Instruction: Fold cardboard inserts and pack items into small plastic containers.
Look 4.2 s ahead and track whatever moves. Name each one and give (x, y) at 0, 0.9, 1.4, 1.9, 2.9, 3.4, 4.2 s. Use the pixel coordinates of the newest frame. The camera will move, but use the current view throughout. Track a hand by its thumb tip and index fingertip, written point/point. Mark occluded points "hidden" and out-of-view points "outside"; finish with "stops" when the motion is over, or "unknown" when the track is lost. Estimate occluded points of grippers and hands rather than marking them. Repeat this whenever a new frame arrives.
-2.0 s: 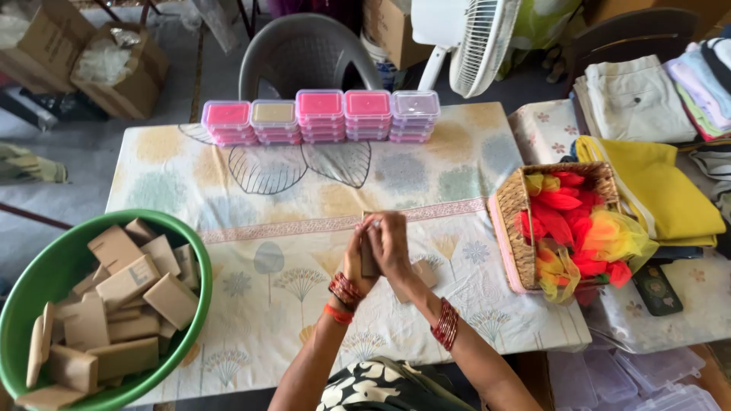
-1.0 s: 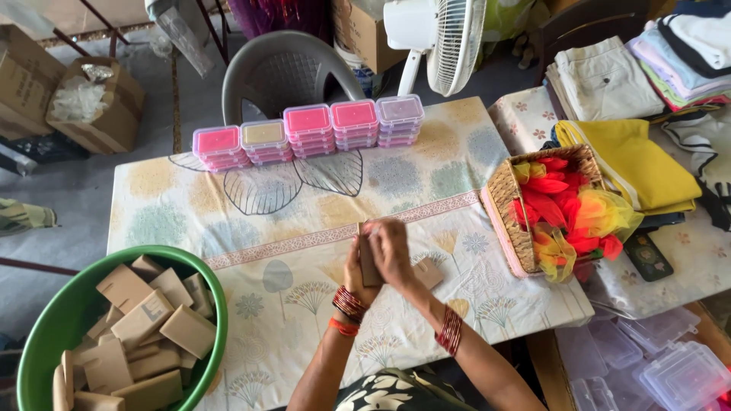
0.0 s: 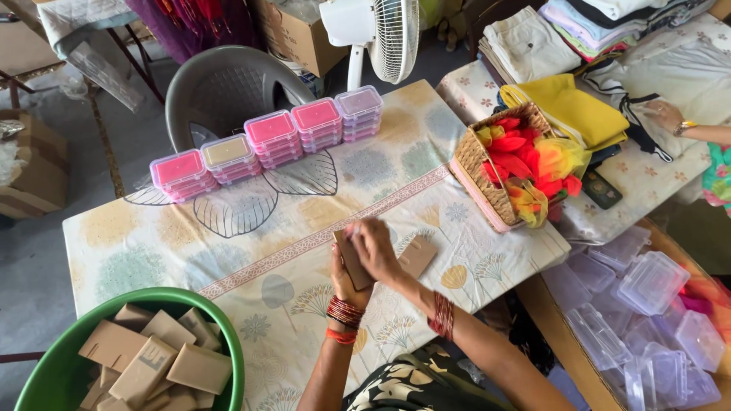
tan slotted board piece: (353, 259) (339, 245) (342, 254) (345, 257) (350, 257) (355, 249) (341, 244)
small maroon rubbing cloth: hidden hidden (340, 259) (344, 254) (355, 248) (377, 235) (370, 262)
left hand: (333, 247)/(353, 233) (322, 240)/(340, 234) (325, 240)/(344, 235) (329, 236)/(351, 229) (333, 239)/(358, 235) (333, 235)/(332, 232) (337, 234)/(316, 228)
right hand: (350, 239)/(346, 236) (335, 244)/(332, 242) (339, 242)/(336, 243) (345, 236)/(343, 234) (357, 239)/(353, 237) (378, 214)/(373, 213) (373, 244)/(367, 242)

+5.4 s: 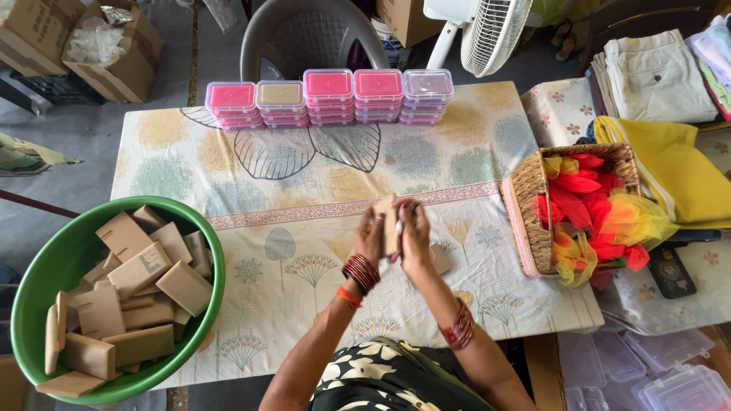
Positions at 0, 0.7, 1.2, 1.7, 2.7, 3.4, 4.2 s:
tan slotted board piece: (388, 226) (391, 209) (384, 212) (375, 215) (381, 212) (377, 209) (383, 213)
small maroon rubbing cloth: (399, 235) (396, 213) (398, 198) (388, 203) (390, 210) (380, 233) (383, 219)
left hand: (379, 217)/(371, 206) (375, 212)/(391, 208) (374, 215)/(388, 211) (368, 214)/(378, 202) (370, 207)/(393, 199) (364, 212)/(384, 215) (366, 209)/(391, 204)
right hand: (403, 208)/(397, 207) (391, 202)/(393, 199) (399, 183)/(398, 183) (388, 186)/(385, 186) (388, 196)/(386, 194) (377, 223)/(377, 220) (381, 212)/(380, 209)

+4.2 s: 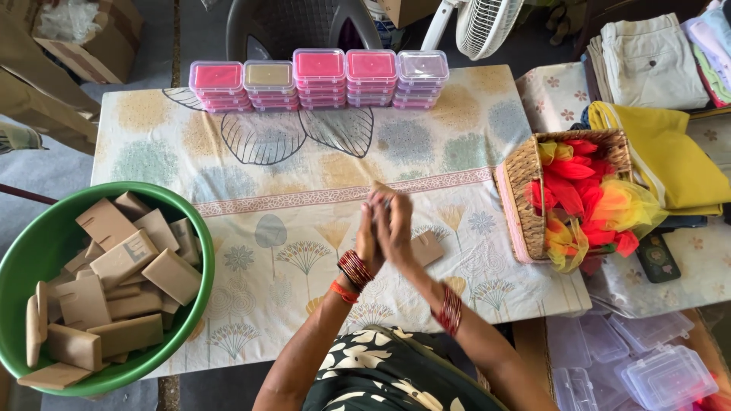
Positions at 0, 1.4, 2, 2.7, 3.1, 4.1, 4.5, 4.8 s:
small maroon rubbing cloth: (379, 215) (404, 194) (393, 213) (382, 230) (379, 238) (386, 218) (390, 222) (401, 210)
left hand: (362, 204)/(387, 199) (372, 210)/(390, 208) (362, 211)/(380, 204) (367, 209)/(387, 211) (356, 200)/(390, 201) (372, 205)/(396, 206) (361, 203)/(385, 202) (376, 213)/(392, 208)
right hand: (378, 208)/(377, 204) (400, 177)/(398, 175) (393, 198)/(390, 199) (376, 221)/(373, 218) (379, 228)/(378, 225) (381, 214)/(380, 211) (392, 211)/(387, 208) (404, 193)/(399, 194)

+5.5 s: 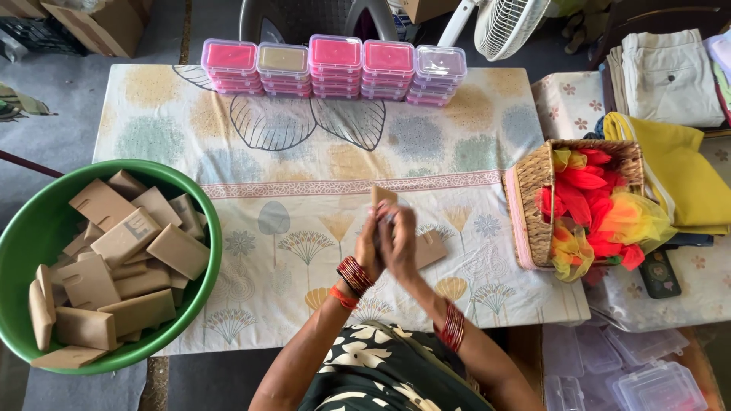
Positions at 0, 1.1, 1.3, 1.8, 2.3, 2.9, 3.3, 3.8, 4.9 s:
tan slotted board piece: (383, 211) (372, 212) (392, 229) (392, 233) (388, 228) (392, 227) (385, 224) (387, 227) (394, 233)
small maroon rubbing cloth: (385, 231) (393, 253) (414, 232) (404, 228) (391, 226) (408, 202) (386, 222) (389, 225) (405, 207)
left hand: (369, 211)/(389, 206) (374, 214)/(360, 197) (394, 232)/(376, 202) (382, 223)/(388, 212) (378, 219)/(396, 214) (380, 214)/(398, 211) (373, 214)/(391, 213) (375, 216)/(393, 213) (384, 218)/(405, 216)
right hand: (383, 218)/(382, 215) (400, 228)/(394, 226) (419, 203)/(413, 205) (408, 212)/(403, 209) (395, 212)/(391, 211) (404, 190)/(403, 188) (385, 209)/(384, 206) (387, 214)/(386, 211) (401, 198)/(400, 196)

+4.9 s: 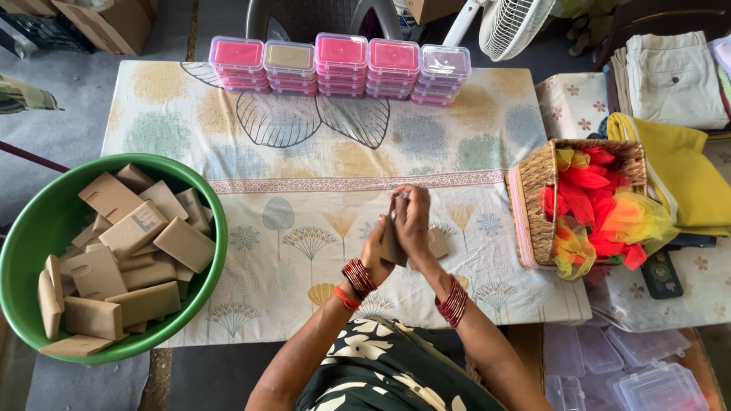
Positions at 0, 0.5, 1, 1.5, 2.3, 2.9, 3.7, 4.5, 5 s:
tan slotted board piece: (392, 232) (389, 231) (389, 230) (388, 234) (383, 217) (377, 217) (374, 230) stops
small maroon rubbing cloth: (402, 205) (402, 206) (400, 207) (395, 213) (373, 239) (371, 238) (384, 221) (377, 233) (377, 239)
left hand: (382, 217)/(402, 215) (378, 215)/(399, 210) (376, 214)/(399, 210) (376, 218)/(398, 214) (364, 210)/(387, 218) (357, 214)/(381, 218) (352, 211)/(381, 201) (353, 213)/(380, 207) (353, 219)/(375, 215)
right hand: (398, 196)/(397, 194) (399, 195)/(398, 193) (397, 197)/(396, 195) (394, 201)/(393, 199) (373, 233)/(372, 228) (367, 225)/(367, 222) (381, 210)/(381, 206) (378, 217)/(377, 214) (378, 225)/(377, 223)

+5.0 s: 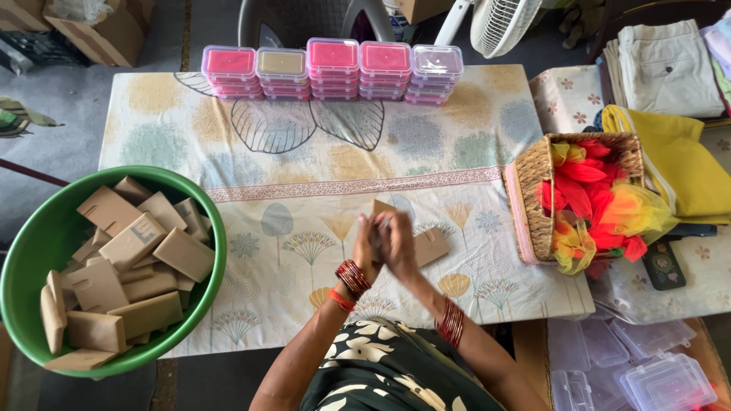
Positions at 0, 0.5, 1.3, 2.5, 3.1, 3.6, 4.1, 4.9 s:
tan slotted board piece: (382, 227) (385, 227) (385, 226) (386, 227) (363, 217) (372, 219) (381, 223) (392, 226)
small maroon rubbing cloth: (382, 236) (384, 234) (387, 237) (387, 238) (386, 256) (390, 239) (389, 237) (407, 200)
left hand: (358, 217)/(381, 213) (361, 213)/(391, 212) (361, 212)/(390, 212) (365, 213)/(389, 211) (360, 206)/(357, 202) (368, 208)/(359, 202) (372, 211)/(392, 212) (379, 211)/(398, 209)
right hand: (382, 222)/(381, 221) (384, 220)/(383, 218) (386, 224)/(384, 222) (385, 224)/(384, 221) (396, 229)/(390, 227) (401, 218)/(395, 217) (395, 224)/(387, 223) (405, 189)/(403, 188)

